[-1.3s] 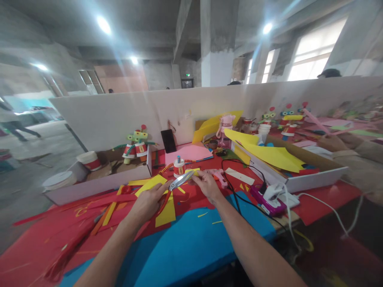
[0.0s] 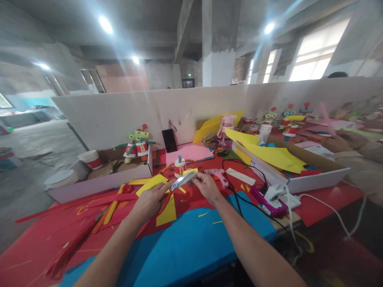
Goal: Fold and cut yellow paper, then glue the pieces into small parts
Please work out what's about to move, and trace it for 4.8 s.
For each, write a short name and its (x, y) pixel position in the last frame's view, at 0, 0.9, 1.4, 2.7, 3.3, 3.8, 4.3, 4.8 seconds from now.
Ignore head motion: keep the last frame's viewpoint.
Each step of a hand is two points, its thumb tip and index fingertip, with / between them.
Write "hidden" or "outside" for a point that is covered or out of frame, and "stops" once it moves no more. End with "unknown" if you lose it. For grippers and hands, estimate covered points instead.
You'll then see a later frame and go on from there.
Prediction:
scissors with yellow and red handles: (173, 187) (122, 194) hidden (118, 209) stops
small curled yellow paper piece: (190, 173) (195, 170) (191, 172) (183, 187) (188, 183) (189, 182) (182, 185) (184, 181)
left hand: (158, 196)/(173, 181) (125, 193)/(129, 187) unknown
right hand: (190, 178)/(187, 180) (197, 169)/(195, 172) (197, 169)/(193, 173) (187, 179)/(184, 178) (200, 170)/(194, 185) (196, 173)/(198, 181) (187, 183)/(188, 182) (189, 180)/(190, 179)

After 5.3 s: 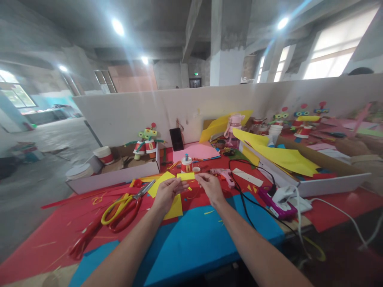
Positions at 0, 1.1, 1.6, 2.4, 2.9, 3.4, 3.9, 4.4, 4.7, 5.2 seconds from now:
small curled yellow paper piece: (186, 176) (190, 183) (190, 181) (190, 183) (190, 181) (192, 175) (187, 175) (188, 177) stops
pink hot glue gun: (224, 174) (224, 174) (224, 174) (224, 174) (224, 174) (223, 173) (239, 161) (213, 177) (208, 186) (202, 193)
left hand: (182, 178)/(182, 181) (187, 183)/(186, 188) (187, 182)/(187, 184) (187, 182)/(187, 187) (188, 183)/(190, 185) (189, 185)/(191, 183) (182, 179)/(184, 181) (184, 180)/(187, 183) (185, 181)/(189, 183) (187, 183)/(192, 185)
right hand: (196, 175)/(195, 178) (188, 184)/(184, 177) (190, 180)/(186, 172) (190, 181)/(185, 175) (191, 180)/(187, 173) (228, 181)/(227, 176) (237, 170)/(237, 169) (212, 188)/(213, 193) (207, 196)/(205, 194) (204, 201)/(203, 204)

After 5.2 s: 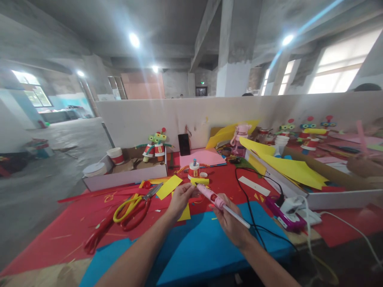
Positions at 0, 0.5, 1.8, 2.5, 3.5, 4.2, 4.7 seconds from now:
pink hot glue gun: (212, 197) (213, 198) (212, 199) (214, 198) (216, 196) (219, 196) (221, 195)
right hand: (214, 205)/(212, 208) (215, 205)/(215, 209) (214, 206)/(213, 209) (215, 205)/(215, 208) (219, 204)/(218, 207) (220, 204)/(220, 207) (222, 204)/(221, 206)

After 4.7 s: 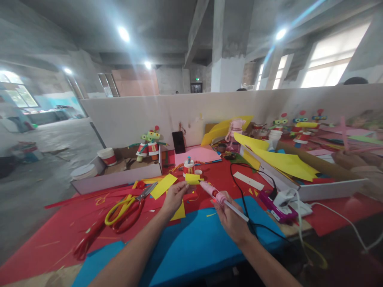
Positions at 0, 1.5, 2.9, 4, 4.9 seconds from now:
small curled yellow paper piece: (192, 179) (193, 180) (197, 181) (194, 188) (194, 189)
pink hot glue gun: (214, 193) (226, 186) (232, 176) stops
left hand: (191, 185)/(196, 184) (190, 183)/(193, 184) (190, 183)/(192, 187) (188, 188)/(191, 192) (185, 185)/(186, 191)
right hand: (215, 202)/(215, 204) (223, 193)/(223, 194) (204, 179)/(201, 178) (208, 186)/(194, 181) (208, 187)/(194, 182)

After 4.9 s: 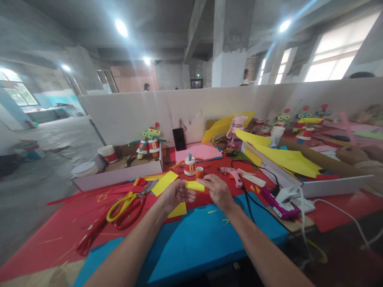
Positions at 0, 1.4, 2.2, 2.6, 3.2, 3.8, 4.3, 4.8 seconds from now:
small curled yellow paper piece: (195, 186) (192, 178) (197, 180) (199, 179) (192, 196) (193, 196) (195, 205) (198, 207)
left hand: (186, 182)/(187, 188) (186, 179)/(187, 182) (192, 181)/(194, 184) (194, 182)/(196, 189) (197, 189)/(200, 184) (197, 188)/(196, 187) (197, 191)/(194, 195) (200, 193)/(196, 198)
right hand: (209, 184)/(195, 179) (203, 179)/(200, 181) (208, 173)/(204, 178) (205, 177)/(204, 179) (195, 193)/(199, 189) (198, 188)/(200, 188) (198, 193)/(200, 193) (200, 195)/(200, 195)

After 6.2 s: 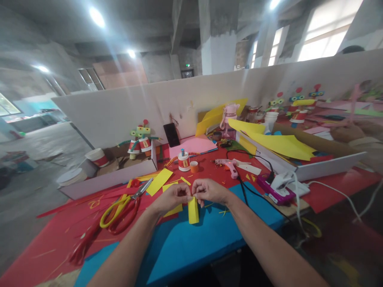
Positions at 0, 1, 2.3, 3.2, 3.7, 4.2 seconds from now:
small curled yellow paper piece: (193, 210) (190, 209) (180, 172) (179, 175) (184, 172) (182, 192)
left hand: (196, 198)/(189, 199) (194, 197)/(188, 198) (174, 174)/(173, 182) (174, 175)/(171, 184) (180, 178)/(179, 186) (177, 178)/(181, 176)
right hand: (192, 198)/(194, 195) (190, 197)/(193, 195) (190, 170)/(191, 167) (187, 174)/(188, 175) (192, 168)/(190, 170) (183, 180)/(186, 185)

